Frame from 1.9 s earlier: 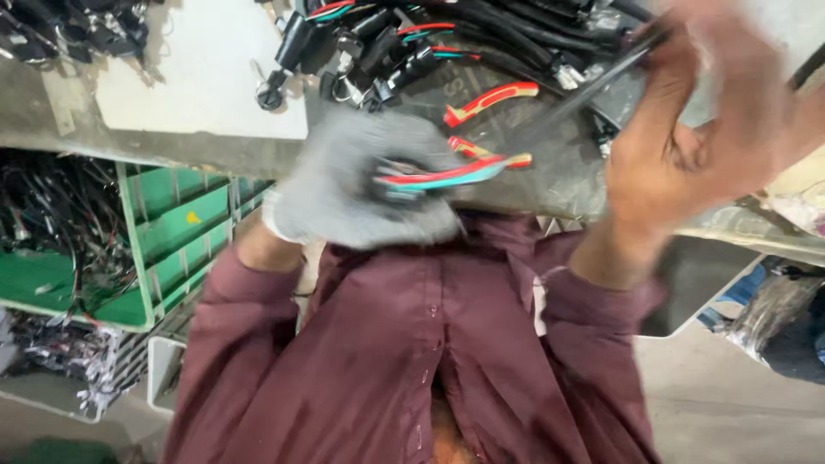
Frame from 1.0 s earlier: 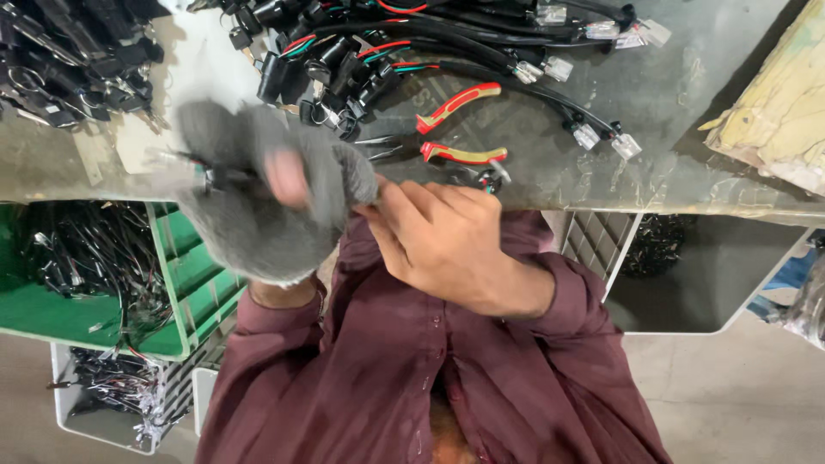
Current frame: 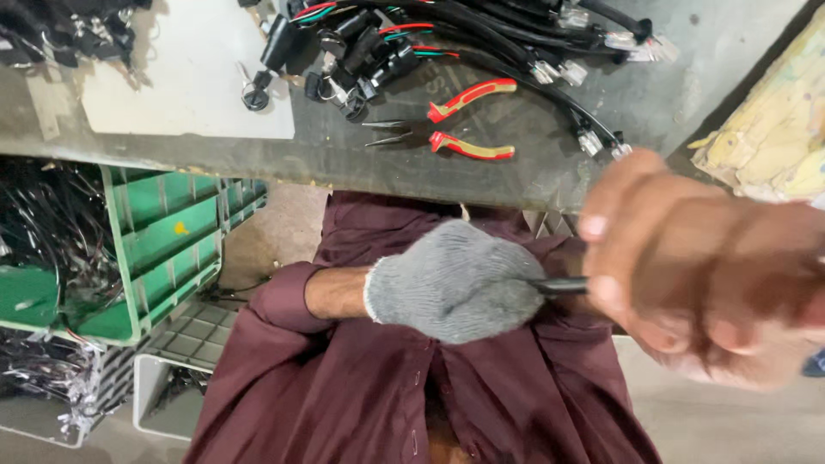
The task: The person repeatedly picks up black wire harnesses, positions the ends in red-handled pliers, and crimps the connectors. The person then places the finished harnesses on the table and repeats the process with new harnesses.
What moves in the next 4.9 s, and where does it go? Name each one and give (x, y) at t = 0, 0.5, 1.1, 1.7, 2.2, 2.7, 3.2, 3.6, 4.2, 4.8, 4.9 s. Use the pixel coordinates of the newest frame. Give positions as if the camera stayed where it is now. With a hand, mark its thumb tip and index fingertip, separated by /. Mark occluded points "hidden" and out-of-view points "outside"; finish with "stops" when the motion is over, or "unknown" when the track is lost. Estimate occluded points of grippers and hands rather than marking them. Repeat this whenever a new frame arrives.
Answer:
red and yellow handled pliers: (441, 128) (441, 128) (441, 128) (441, 128) (441, 128) (447, 118) (495, 131) (492, 150) (483, 162) (489, 168) (498, 176)
black wire harness with key switch: (567, 286) (396, 73) (271, 131) (325, 85) (282, 153) (355, 64) (528, 98) (523, 107) (493, 98) (506, 104) (521, 125)
left hand: (513, 312)/(527, 287) (375, 139)/(394, 114) (445, 162)/(426, 106) (449, 180)/(459, 140) (436, 206)/(445, 191) (371, 113)/(380, 80) (452, 198)/(469, 151) (443, 178)/(449, 116) (444, 195)/(425, 123) (446, 204)/(434, 135) (442, 237)/(451, 150)
right hand: (702, 338)/(708, 326) (476, 138)/(482, 110) (457, 164)/(454, 127) (465, 177)/(443, 145) (438, 224)/(414, 171) (430, 163)/(459, 100) (445, 138)/(474, 123) (423, 158)/(474, 138) (444, 170)/(470, 138) (434, 167)/(481, 149) (445, 180)/(471, 149)

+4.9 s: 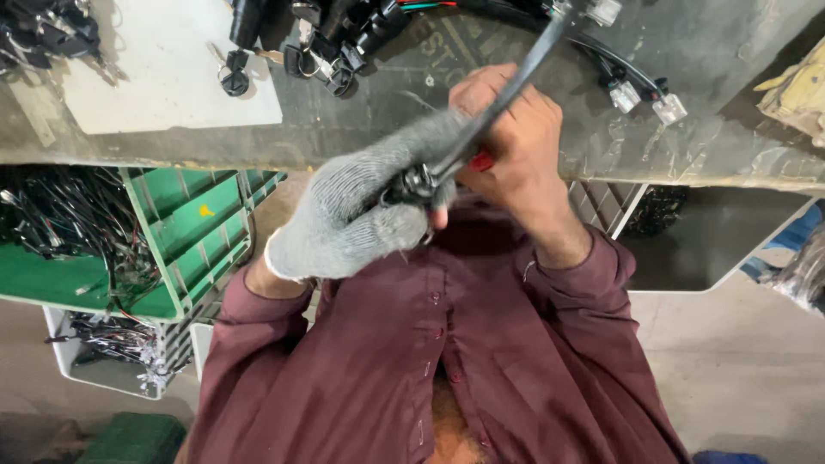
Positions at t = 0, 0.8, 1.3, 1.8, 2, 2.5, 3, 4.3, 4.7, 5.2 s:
red and yellow handled pliers: (480, 155) (451, 85) stops
black wire harness with key switch: hidden hidden (557, 39) (381, 312) (390, 175) (589, 270) (369, 29) (413, 37) (294, 179) (354, 15)
left hand: (429, 220)/(436, 120) (154, 29)/outside (441, 157)/(456, 113) (448, 139)/(467, 94) (319, 156)/(313, 105) (548, 281)/(552, 264) (353, 121)/(391, 70) (474, 170)/(493, 107) (446, 250)/(451, 234) (379, 116)/(388, 51)

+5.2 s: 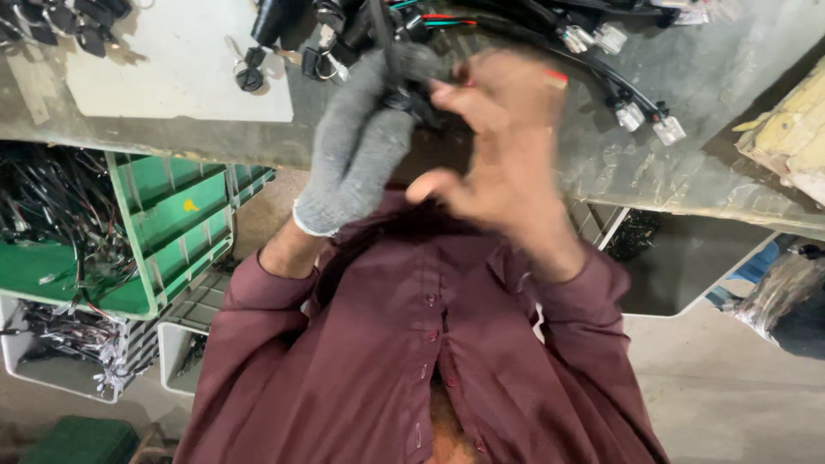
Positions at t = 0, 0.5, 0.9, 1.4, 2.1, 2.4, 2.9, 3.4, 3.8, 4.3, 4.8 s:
red and yellow handled pliers: (472, 93) (581, 101) (496, 144) (483, 147) (488, 170) (476, 157) (477, 118) (493, 111) stops
black wire harness with key switch: (384, 32) (531, 85) (539, 89) (475, 79) (523, 86) (577, 146) (272, 76) hidden hidden hidden hidden
black wire harness with key switch: hidden hidden hidden hidden hidden hidden hidden hidden (528, 47) (407, 241) (391, 179)
left hand: (397, 126)/(412, 68) (441, 183)/(465, 141) (438, 170)/(459, 125) (446, 180)/(422, 106) (435, 186)/(440, 118) (443, 238)/(476, 154) (319, 110)/(278, 68) (358, 61)/outside (487, 175)/(484, 95) (434, 179)/(423, 131) (304, 157)/(377, 137)
right hand: (408, 186)/(449, 92) (497, 136)/(509, 85) (441, 125)/(494, 120) (460, 153)/(482, 124) (467, 168)/(481, 134) (447, 163)/(472, 140) (436, 140)/(483, 88) (544, 4)/(547, 28) (578, 94)/(583, 75) (409, 248)/(403, 229) (426, 187)/(458, 193)

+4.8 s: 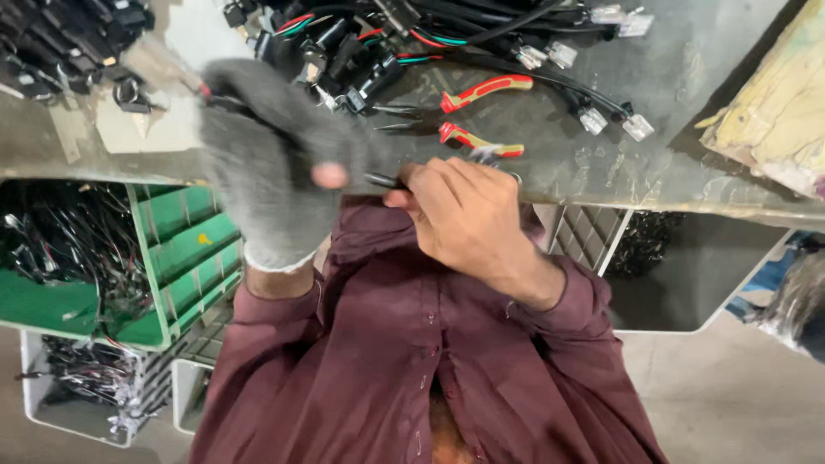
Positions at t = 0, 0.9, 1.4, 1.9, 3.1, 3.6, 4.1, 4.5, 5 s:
red and yellow handled pliers: (451, 119) (451, 119) (451, 119) (451, 119) (451, 119) (451, 119) (512, 119) (457, 157) (448, 158)
black wire harness with key switch: (367, 178) (558, 195) (254, 155) (300, 121) (358, 137) (428, 68) (489, 82) (546, 136) (478, 92)
left hand: (277, 150)/(342, 131) (459, 243)/(466, 236) (413, 156)/(408, 125) (423, 166)/(406, 125) (428, 225)/(440, 194) (423, 162)/(431, 111) (407, 176)/(421, 134) (420, 209)/(431, 162) (432, 204)/(403, 118)
right hand: (408, 190)/(436, 193) (741, 144)/(710, 125) (446, 174)/(446, 134) (456, 179)/(441, 126) (446, 222)/(438, 195) (431, 169)/(456, 134) (484, 149)/(503, 116) (433, 153)/(460, 136) (433, 170)/(441, 143)

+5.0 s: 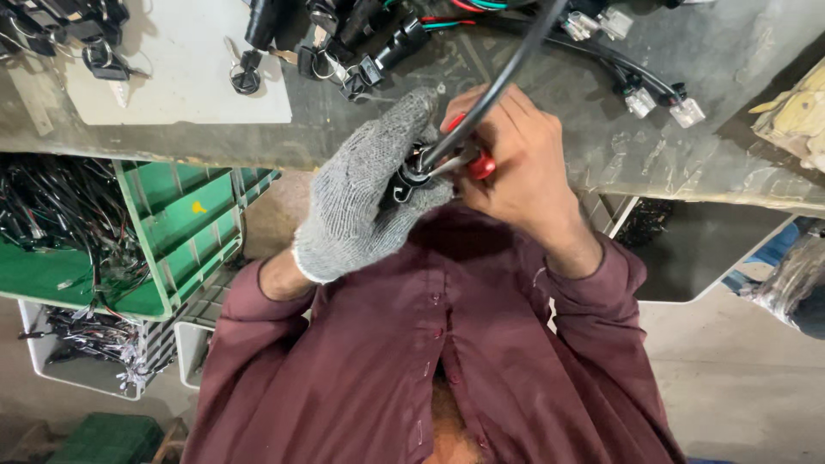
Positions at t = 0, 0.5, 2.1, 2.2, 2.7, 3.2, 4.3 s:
red and yellow handled pliers: (472, 148) (482, 155) (481, 97) stops
black wire harness with key switch: (509, 70) (530, 73) hidden hidden hidden hidden hidden
black wire harness with key switch: hidden hidden (482, 41) (561, 94) (402, 202) (398, 131) (360, 87)
left hand: (448, 193)/(422, 99) (409, 178)/(423, 120) (395, 105)/(354, 2) (473, 184)/(480, 66) (452, 165)/(466, 136) (430, 173)/(432, 105) (415, 130)/(416, 93)
right hand: (449, 152)/(461, 125) (468, 156)/(493, 133) (540, 64)/(503, 16) (496, 130)/(489, 115) (400, 251)/(388, 241) (420, 193)/(441, 145) (460, 156)/(452, 112)

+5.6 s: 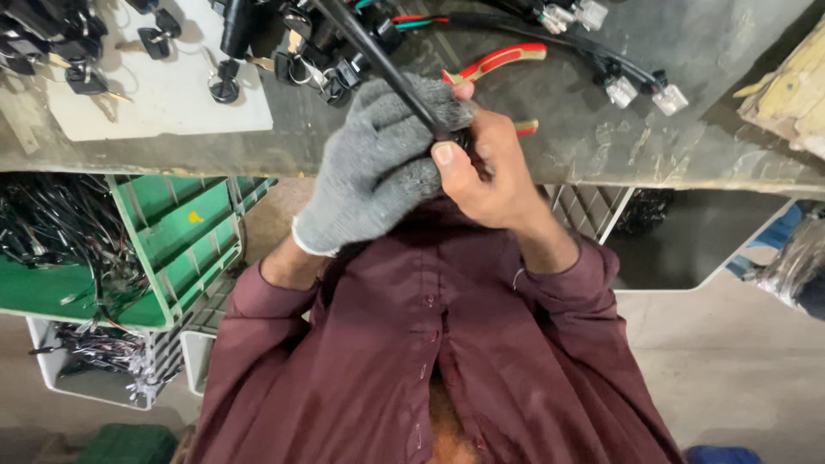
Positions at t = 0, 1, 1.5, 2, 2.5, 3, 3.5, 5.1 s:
red and yellow handled pliers: (467, 77) (464, 101) (477, 132) (467, 138) (470, 152) (481, 163) (475, 169) (472, 90)
black wire harness with key switch: (376, 58) (367, 50) (546, 85) (478, 57) (479, 67) (513, 76) (525, 81) hidden
left hand: (448, 165)/(458, 108) (350, 128)/(370, 103) (417, 165)/(435, 128) (429, 187)/(400, 106) (426, 177)/(411, 120) (436, 194)/(428, 141) (414, 181)/(427, 137) (318, 73)/(270, 13)
right hand: (438, 150)/(448, 132) (448, 130)/(490, 75) (441, 142)/(470, 120) (443, 139)/(468, 116) (452, 158)/(468, 129) (440, 143)/(475, 142) (446, 157)/(471, 143) (516, 18)/(504, 15)

